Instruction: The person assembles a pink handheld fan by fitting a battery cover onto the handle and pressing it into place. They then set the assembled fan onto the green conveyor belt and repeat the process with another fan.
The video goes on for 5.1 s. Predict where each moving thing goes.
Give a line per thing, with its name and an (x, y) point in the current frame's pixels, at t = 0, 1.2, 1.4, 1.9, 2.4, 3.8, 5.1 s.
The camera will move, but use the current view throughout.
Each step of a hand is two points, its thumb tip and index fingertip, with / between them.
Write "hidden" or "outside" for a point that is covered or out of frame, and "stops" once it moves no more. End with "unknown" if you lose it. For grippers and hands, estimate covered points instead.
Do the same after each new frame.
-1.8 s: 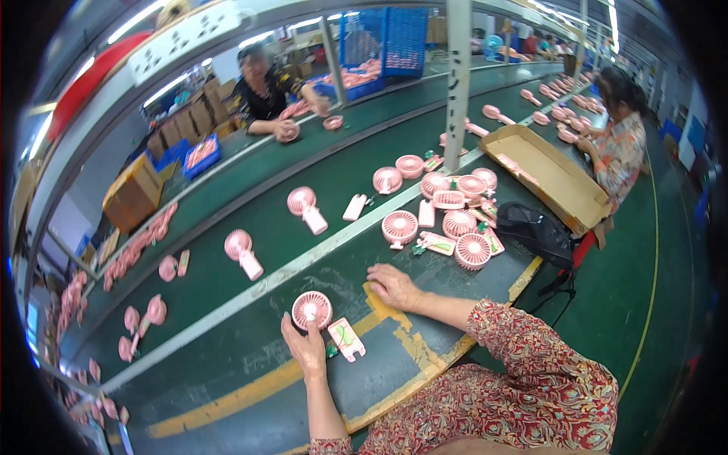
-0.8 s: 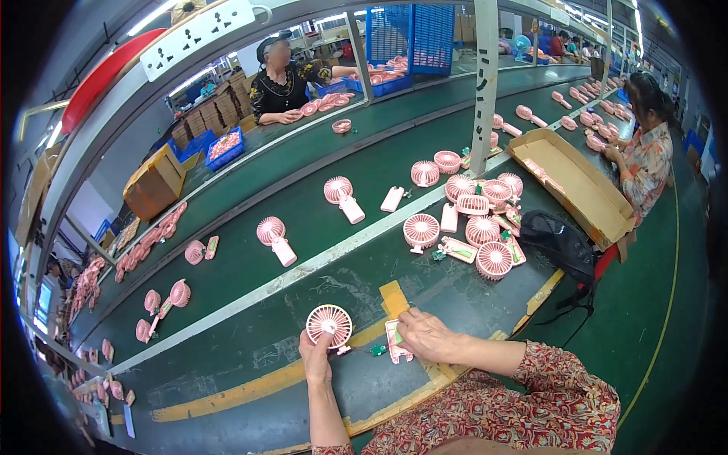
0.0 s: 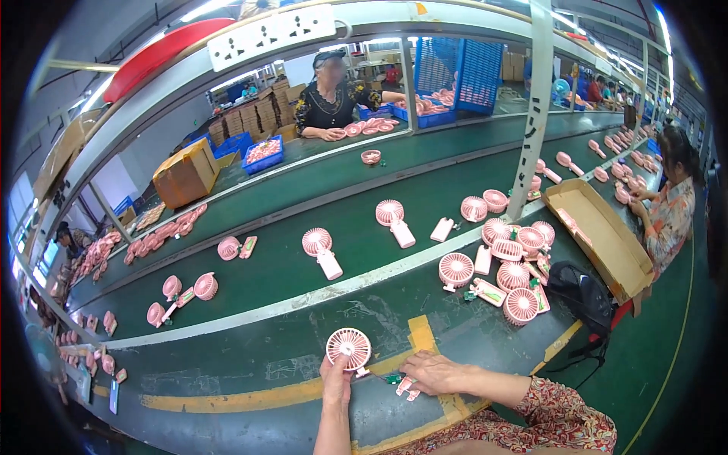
pink handheld fan: (364, 358) (393, 368) (397, 370) (400, 368) stops
left hand: (345, 353)/(342, 343) (378, 361)/(370, 346) (383, 364)/(374, 352) (386, 368)/(364, 353) (411, 380)/(407, 371) (402, 387)/(406, 376) (405, 389)/(410, 375)
right hand: (412, 388)/(405, 373) (407, 387)/(403, 393) (413, 388)/(403, 389) (414, 375)/(409, 387) (415, 372)/(408, 381) stops

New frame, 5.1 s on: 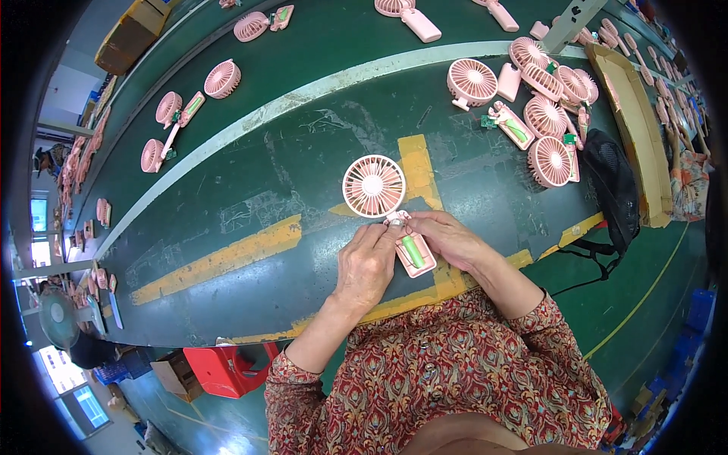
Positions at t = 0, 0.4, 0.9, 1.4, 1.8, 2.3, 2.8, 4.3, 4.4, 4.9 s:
pink handheld fan: (389, 210) (389, 211) (388, 212) (390, 210) (388, 208) (386, 208) (383, 214) (397, 188) (396, 188) (422, 151)
left hand: (390, 243)/(398, 225) (392, 243)/(399, 226) (395, 245)/(402, 231) (395, 242)/(404, 228) (395, 238)/(405, 220) (390, 238)/(404, 218) (386, 240)/(399, 223) (387, 244)/(388, 221) (387, 244)/(391, 221) (314, 190)/(305, 172)
right hand: (409, 219)/(395, 225) (404, 236)/(389, 229) (402, 239)/(386, 227) (409, 231)/(389, 225) (410, 229)/(402, 225) (406, 228)/(397, 224) (397, 226)/(382, 222) (404, 200)/(392, 203) (403, 200)/(392, 202) (428, 158)/(421, 163)

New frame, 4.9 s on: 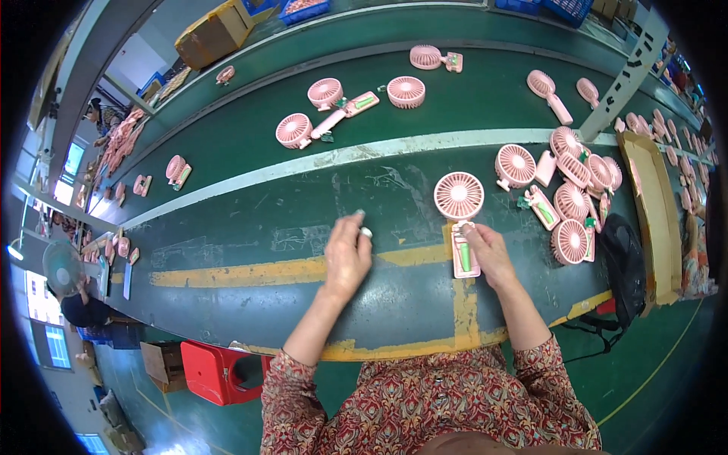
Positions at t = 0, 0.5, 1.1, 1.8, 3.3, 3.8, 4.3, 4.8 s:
pink handheld fan: (462, 220) (476, 206) stops
pink handheld fan: (306, 129) (313, 126) (341, 130) (401, 294) (411, 295) (417, 278) stops
left hand: (363, 234)/(360, 217) (314, 128)/(277, 118) (342, 143)/(324, 131) (394, 262)/(399, 235) (395, 269)/(384, 243) (409, 293)/(408, 277) (410, 296)/(411, 290) (404, 299)/(404, 292)
right hand: (466, 226)/(458, 230) (488, 214)/(494, 211) (450, 247)/(451, 232) (412, 312)/(402, 293) (421, 319)/(410, 307) (421, 294)/(414, 293) (426, 286)/(417, 289) (432, 274)/(415, 285)

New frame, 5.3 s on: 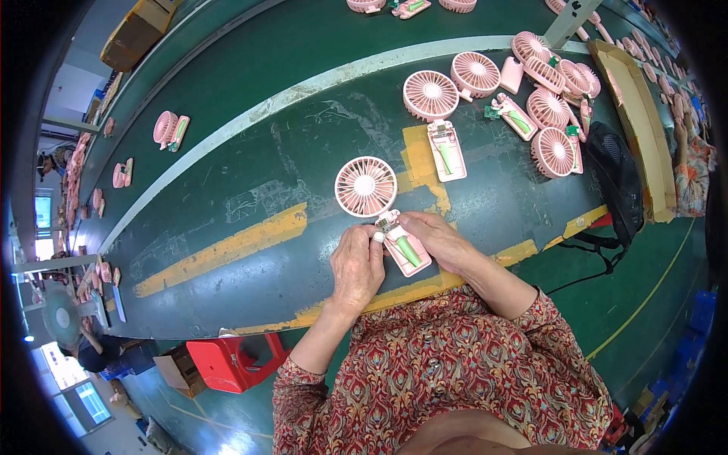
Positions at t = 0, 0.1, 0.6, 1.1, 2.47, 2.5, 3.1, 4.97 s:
pink handheld fan: (381, 210) (381, 211) (380, 213) (380, 213) (378, 213) (379, 213) (379, 213) (366, 170)
left hand: (376, 239)/(374, 234) (376, 237)/(375, 233) (377, 241)/(374, 235) (379, 243)/(380, 227) (387, 239)/(388, 232) (387, 238)/(388, 231) (386, 235)/(393, 224) (360, 194)/(362, 189)
right hand: (402, 214)/(388, 224) (401, 215)/(387, 224) (399, 220)/(387, 227) (398, 222)/(388, 226) (392, 240)/(384, 232) (392, 240)/(384, 232) (393, 237)/(383, 229) (376, 177)/(367, 181)

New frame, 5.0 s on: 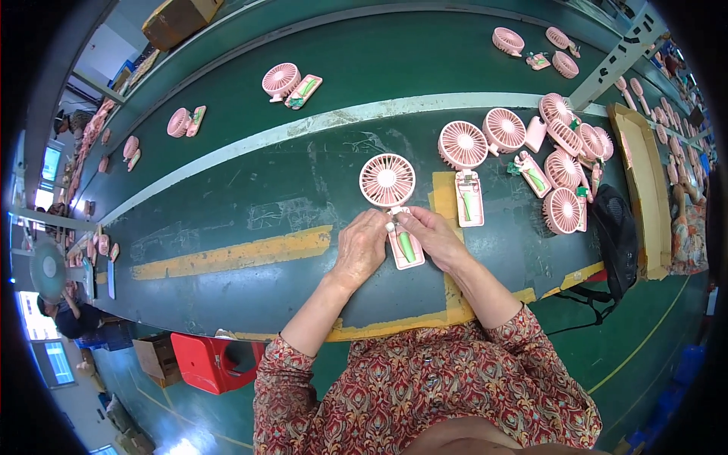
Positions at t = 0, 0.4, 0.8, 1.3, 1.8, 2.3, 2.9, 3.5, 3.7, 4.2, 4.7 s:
pink battery cover: hidden hidden hidden hidden hidden hidden hidden (207, 252) (220, 228) (331, 244) (318, 235)
pink battery cover: hidden hidden hidden hidden hidden hidden hidden (235, 246) (239, 189) (347, 195) (339, 197)
left hand: (385, 225)/(387, 221) (382, 222)/(385, 218) (381, 226)/(385, 219) (378, 231)/(380, 226) (384, 230)/(384, 223) (393, 229)/(393, 222) (324, 234)/(331, 211) (200, 262)/(201, 248) (220, 244)/(211, 230) (327, 241)/(326, 227) (327, 251)/(303, 225)
right hand: (401, 213)/(391, 214) (398, 230)/(388, 214) (396, 230)/(385, 213) (392, 232)/(383, 218) (390, 235)/(381, 220) (392, 235)/(381, 223) (398, 234)/(388, 220) (397, 221)/(384, 220) (406, 219)/(393, 218) stops

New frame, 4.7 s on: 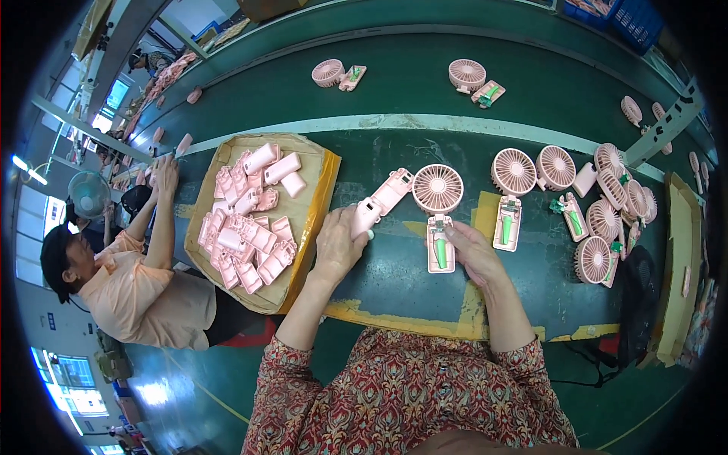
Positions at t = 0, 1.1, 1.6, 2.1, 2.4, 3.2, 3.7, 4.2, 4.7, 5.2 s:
pink handheld fan: (439, 213) (436, 234) (435, 236) (434, 236) (431, 237) (429, 240) (431, 240) (443, 241) (459, 250) (438, 235)
pink battery cover: (363, 220) (387, 248) (385, 250) (411, 262) (420, 265) (421, 271) (423, 271) (430, 275) (439, 279) (428, 269)
left hand: (366, 237)/(352, 207) (385, 270)/(378, 238) (373, 276)/(364, 247) (405, 290)/(389, 261) (414, 294)/(401, 258) (419, 301)/(407, 263) (421, 306)/(410, 265) (436, 287)/(428, 281) (440, 294)/(434, 280) (421, 269)/(437, 281)
right hand: (446, 228)/(434, 226) (443, 253)/(431, 246) (442, 253)/(430, 247) (442, 254)/(428, 247) (438, 257)/(427, 246) (437, 263)/(425, 247) (431, 260)/(423, 249) (444, 265)/(434, 248) (449, 267)/(443, 251) (440, 259)/(432, 247)

